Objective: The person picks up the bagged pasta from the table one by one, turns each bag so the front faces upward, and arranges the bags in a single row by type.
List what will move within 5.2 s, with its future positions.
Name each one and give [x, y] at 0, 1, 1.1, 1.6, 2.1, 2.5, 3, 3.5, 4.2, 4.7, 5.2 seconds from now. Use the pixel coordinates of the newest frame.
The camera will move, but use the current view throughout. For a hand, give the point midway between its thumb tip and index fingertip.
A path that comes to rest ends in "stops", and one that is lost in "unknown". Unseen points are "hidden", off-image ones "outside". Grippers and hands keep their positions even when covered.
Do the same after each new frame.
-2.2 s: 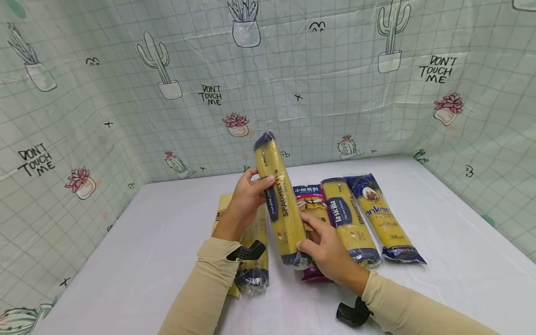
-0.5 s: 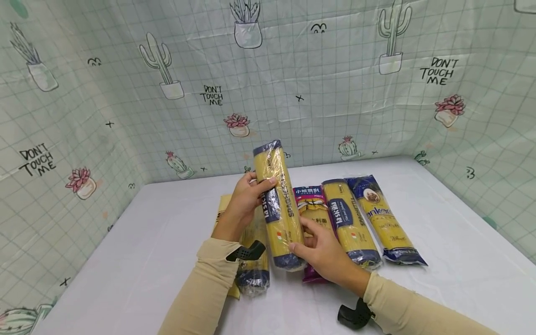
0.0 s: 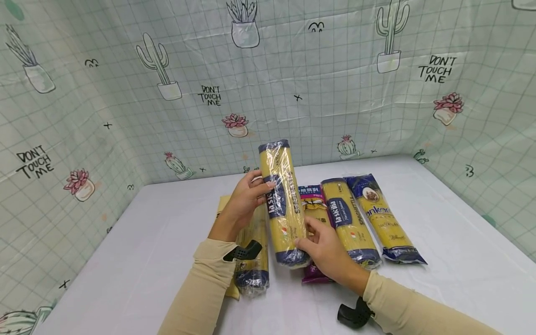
yellow and navy La Sicilia spaghetti bag: [282, 203] [289, 202] [289, 202] [286, 203] [283, 203] [280, 201] [278, 206] [278, 210] [280, 217] stops
left hand: [272, 176] [279, 178] [279, 179] [276, 178] [275, 177] [275, 180] [274, 184] [274, 187] [277, 195] [278, 197] [281, 200]
right hand: [293, 228] [297, 228] [297, 228] [294, 229] [298, 216] [292, 221] [288, 227] [284, 232] [284, 237] stops

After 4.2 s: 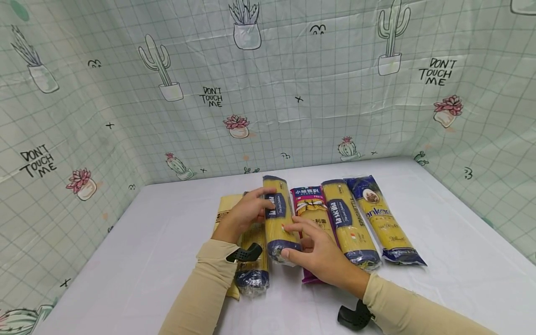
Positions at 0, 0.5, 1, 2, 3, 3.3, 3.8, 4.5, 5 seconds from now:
yellow and navy La Sicilia spaghetti bag: [281, 218] [281, 219] [282, 221] [283, 227] [283, 229] stops
left hand: [278, 196] [279, 198] [281, 201] [286, 207] [287, 211] [283, 209] [283, 211] [273, 210] [257, 206]
right hand: [284, 237] [285, 237] [286, 237] [285, 242] [286, 255] [286, 258] [286, 259] [275, 248] [265, 250]

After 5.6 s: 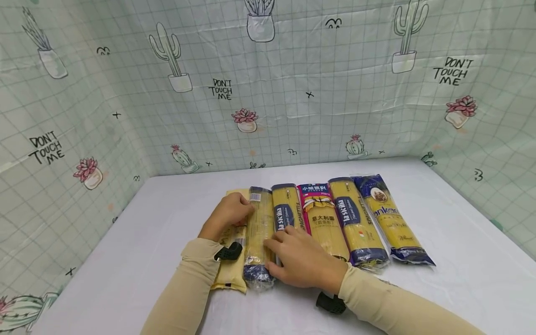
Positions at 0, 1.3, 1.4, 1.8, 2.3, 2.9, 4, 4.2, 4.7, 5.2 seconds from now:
yellow and navy La Sicilia spaghetti bag: [260, 235] [261, 232] [261, 232] [261, 227] [260, 223] [259, 219] [259, 208] [257, 207] stops
left hand: [251, 209] [257, 206] [258, 205] [259, 197] [255, 194] [252, 184] [250, 177] stops
right hand: [266, 251] [263, 266] [263, 265] [263, 260] [261, 257] [262, 255] [266, 247] [264, 249] [265, 250] [268, 242]

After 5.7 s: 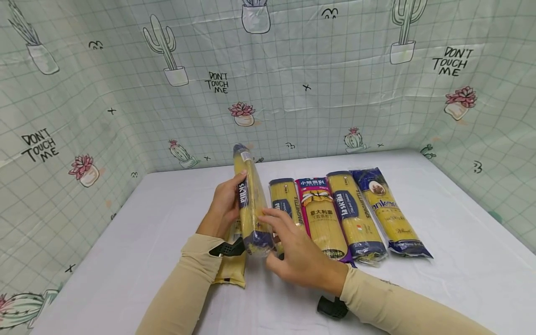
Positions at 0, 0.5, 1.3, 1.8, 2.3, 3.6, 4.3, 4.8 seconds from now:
yellow and navy La Sicilia spaghetti bag: [251, 198] [251, 200] [255, 200] [258, 197] [260, 196] [261, 197] [261, 200] [263, 203]
right hand: [266, 234] [263, 233] [262, 229] [266, 224] [267, 226] [268, 221] [263, 230] [265, 231]

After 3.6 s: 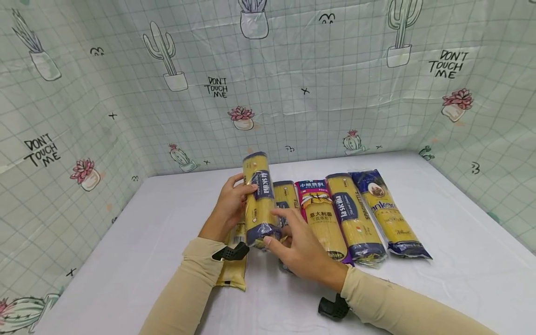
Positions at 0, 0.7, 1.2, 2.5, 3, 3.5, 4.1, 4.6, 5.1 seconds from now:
yellow and navy La Sicilia spaghetti bag: [260, 199] [260, 202] [262, 205] [262, 222] stops
left hand: [254, 178] [254, 178] [256, 182] [261, 201] [258, 203] [259, 200] [252, 197] [247, 197] [240, 198]
right hand: [267, 222] [263, 232] [265, 233] [268, 240] [266, 244] [264, 249] [268, 247] [265, 247] [257, 243]

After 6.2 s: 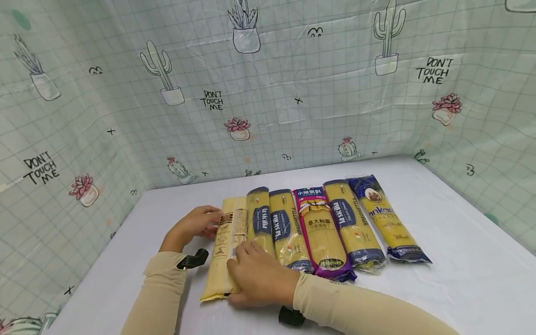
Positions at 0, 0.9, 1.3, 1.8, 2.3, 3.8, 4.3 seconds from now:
pale yellow pasta bag: [227, 246] [228, 244] [227, 243] [225, 240] [224, 235] [226, 221] [227, 213]
left hand: [226, 212] [230, 222] [230, 217] [225, 213] [223, 207] [215, 186] [220, 185]
right hand: [235, 280] [236, 280] [234, 279] [232, 270] [227, 262] [227, 253] [229, 247]

